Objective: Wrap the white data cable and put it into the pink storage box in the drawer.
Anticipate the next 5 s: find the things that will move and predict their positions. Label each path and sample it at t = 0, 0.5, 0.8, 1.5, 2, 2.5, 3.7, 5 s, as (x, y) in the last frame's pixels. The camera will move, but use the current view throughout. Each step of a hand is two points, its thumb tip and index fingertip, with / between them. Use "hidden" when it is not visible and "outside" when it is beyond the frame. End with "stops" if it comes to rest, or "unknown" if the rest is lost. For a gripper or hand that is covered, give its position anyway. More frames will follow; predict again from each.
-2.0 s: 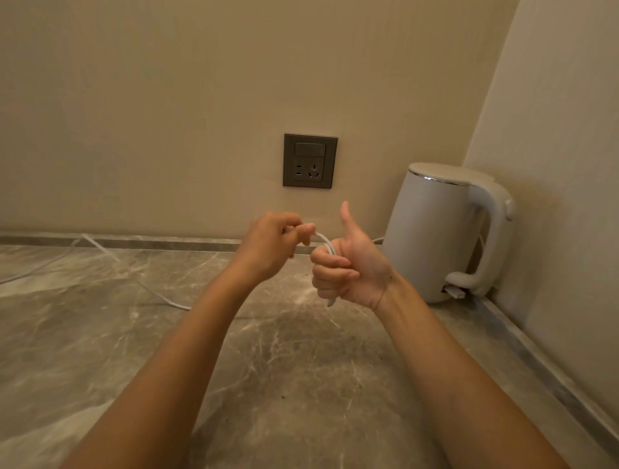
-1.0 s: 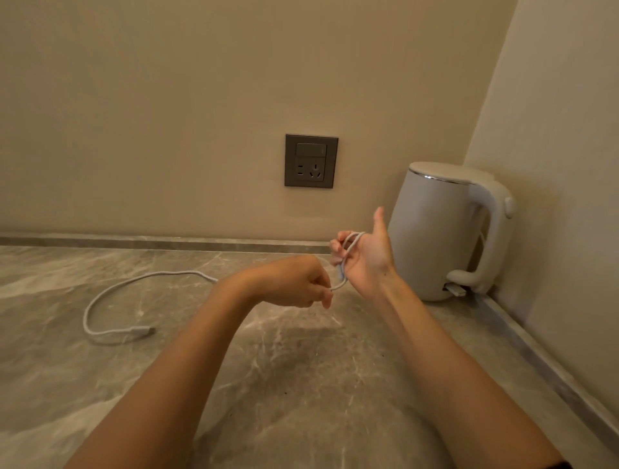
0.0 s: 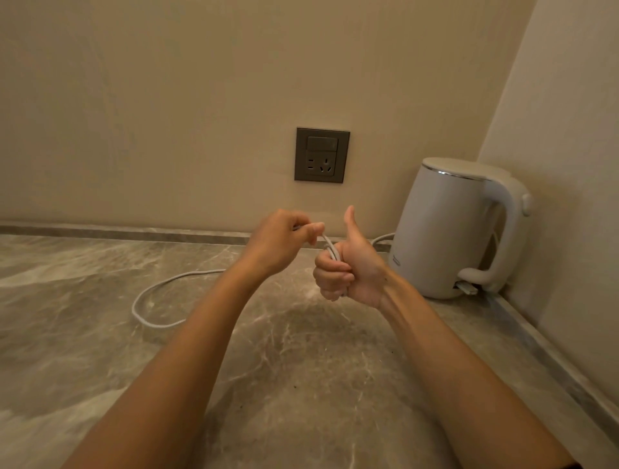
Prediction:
white data cable: (332, 249) (342, 268) (346, 261) (341, 265) (344, 236) (340, 230) (308, 272) (346, 219)
left hand: (325, 219)/(319, 241) (318, 276)/(336, 274) (339, 298)/(341, 303) (334, 242)/(319, 255) (331, 214)/(330, 254) (319, 228)/(331, 261) (312, 213)/(298, 237) (330, 236)/(338, 237)
right hand: (349, 206)/(346, 265) (383, 212)/(368, 240) (397, 215)/(371, 233) (348, 210)/(331, 277) (357, 201)/(353, 255) (378, 203)/(358, 264) (318, 230)/(319, 242) (366, 207)/(371, 212)

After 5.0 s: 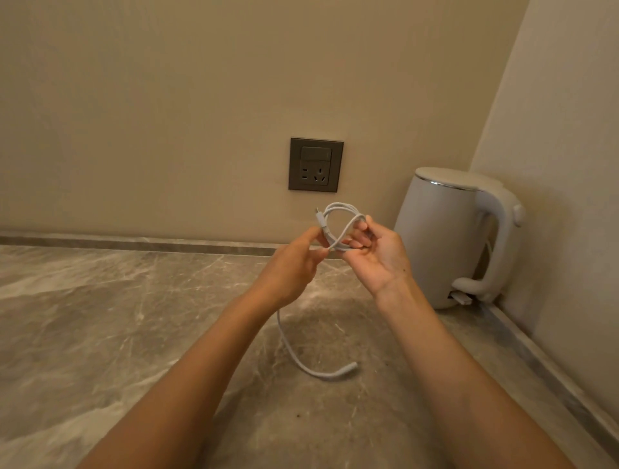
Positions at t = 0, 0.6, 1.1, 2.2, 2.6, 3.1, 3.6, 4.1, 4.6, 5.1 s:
white data cable: (339, 229) (312, 281) (307, 277) (330, 230) (307, 278) (304, 279) (308, 285) (313, 285) stops
left hand: (324, 247)/(332, 247) (294, 237)/(287, 257) (300, 217)/(293, 237) (308, 247)/(311, 263) (284, 248)/(277, 262) (299, 244)/(299, 255) (297, 282)/(299, 284) (314, 291)/(303, 278) (309, 282)/(298, 281) (313, 283)/(300, 282)
right hand: (360, 217)/(364, 222) (309, 254)/(323, 264) (308, 257)/(308, 268) (346, 222)/(344, 221) (311, 258)/(311, 273) (308, 265)/(304, 273) (313, 281)/(304, 272) (320, 282)/(313, 277) stops

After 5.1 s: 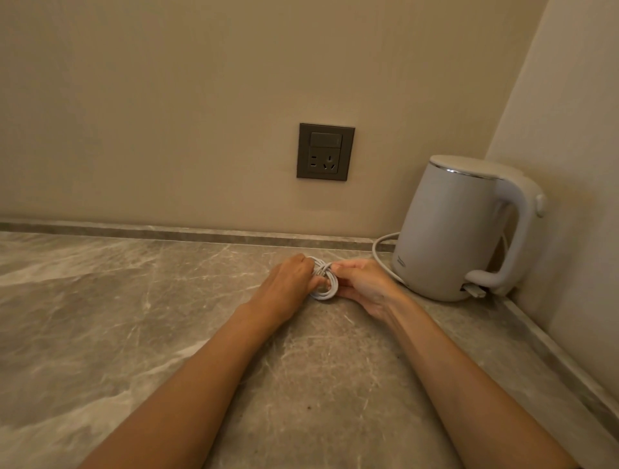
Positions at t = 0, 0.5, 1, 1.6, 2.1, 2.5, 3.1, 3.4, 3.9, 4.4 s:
white data cable: (324, 277) (322, 278) (315, 274) (316, 279) (320, 271) (323, 269) (325, 269) (328, 257) (314, 262) (318, 267)
left hand: (322, 274)/(308, 273) (313, 281)/(305, 278) (306, 269)/(299, 267) (300, 272)/(305, 276) (309, 260)/(308, 269) (314, 260)/(315, 272) (313, 258)/(311, 270) (306, 236)/(312, 240) (285, 258)/(287, 271) (302, 252)/(295, 272)
right hand: (329, 270)/(318, 270) (327, 274)/(318, 271) (325, 275)/(315, 271) (324, 272)/(313, 268) (328, 270)/(317, 264) (324, 270)/(315, 257) (326, 270)/(316, 268) (336, 254)/(330, 243) (322, 255)/(323, 241) (338, 263)/(334, 268)

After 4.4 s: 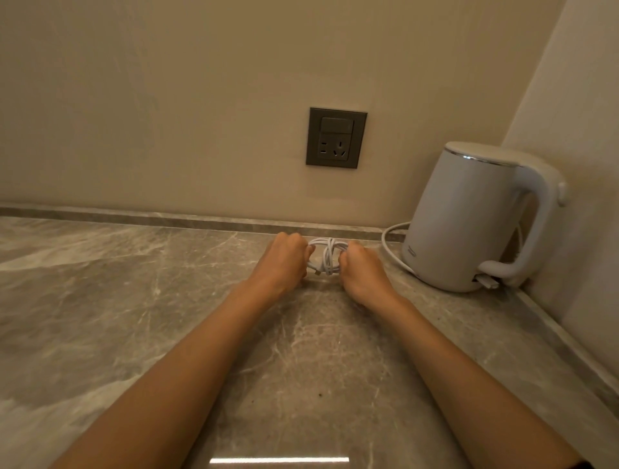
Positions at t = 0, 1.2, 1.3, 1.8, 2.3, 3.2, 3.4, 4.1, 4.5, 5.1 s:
white data cable: (327, 256) (314, 249) (304, 251) (55, 314) hidden hidden hidden hidden hidden hidden
left hand: (311, 241)/(304, 261) (294, 238)/(297, 258) (283, 239)/(286, 258) outside/(13, 296) unknown
right hand: (348, 253)/(343, 257) (327, 244)/(323, 234) (321, 247)/(312, 243) (86, 303)/(68, 291) unknown

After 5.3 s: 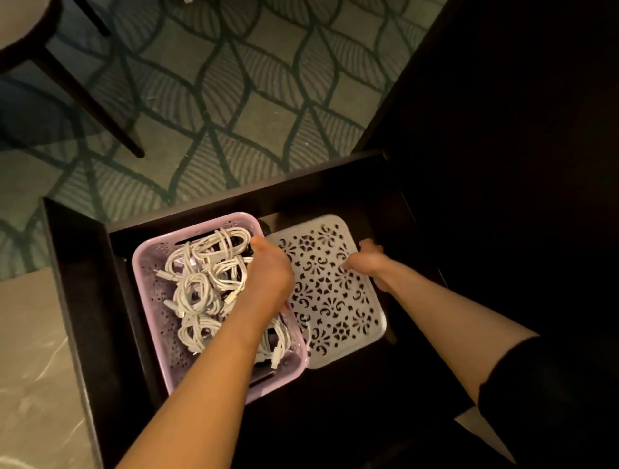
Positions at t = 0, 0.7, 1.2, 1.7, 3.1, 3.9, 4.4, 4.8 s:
pink storage box: (220, 308) (265, 286) (278, 310) stops
white perforated lid: (324, 289) (362, 275) (355, 260) (294, 277) (267, 293) (276, 319) stops
dark wooden drawer: (280, 348) (280, 348) (280, 348) (280, 348) (280, 348) (280, 348) (315, 361) (371, 323)
left hand: (268, 260)/(253, 237) (316, 248)/(304, 235) (374, 280)/(361, 226) (233, 289)/(256, 266) (200, 289)/(199, 288) (149, 248)/(110, 203) (159, 267)/(141, 281) (322, 231)/(319, 238)
right hand: (345, 264)/(363, 243) (378, 237)/(373, 241) (344, 218)/(348, 223) (349, 252)/(351, 234) (295, 273)/(306, 239) (313, 262)/(327, 229) (410, 270)/(401, 254) (528, 266)/(513, 244)

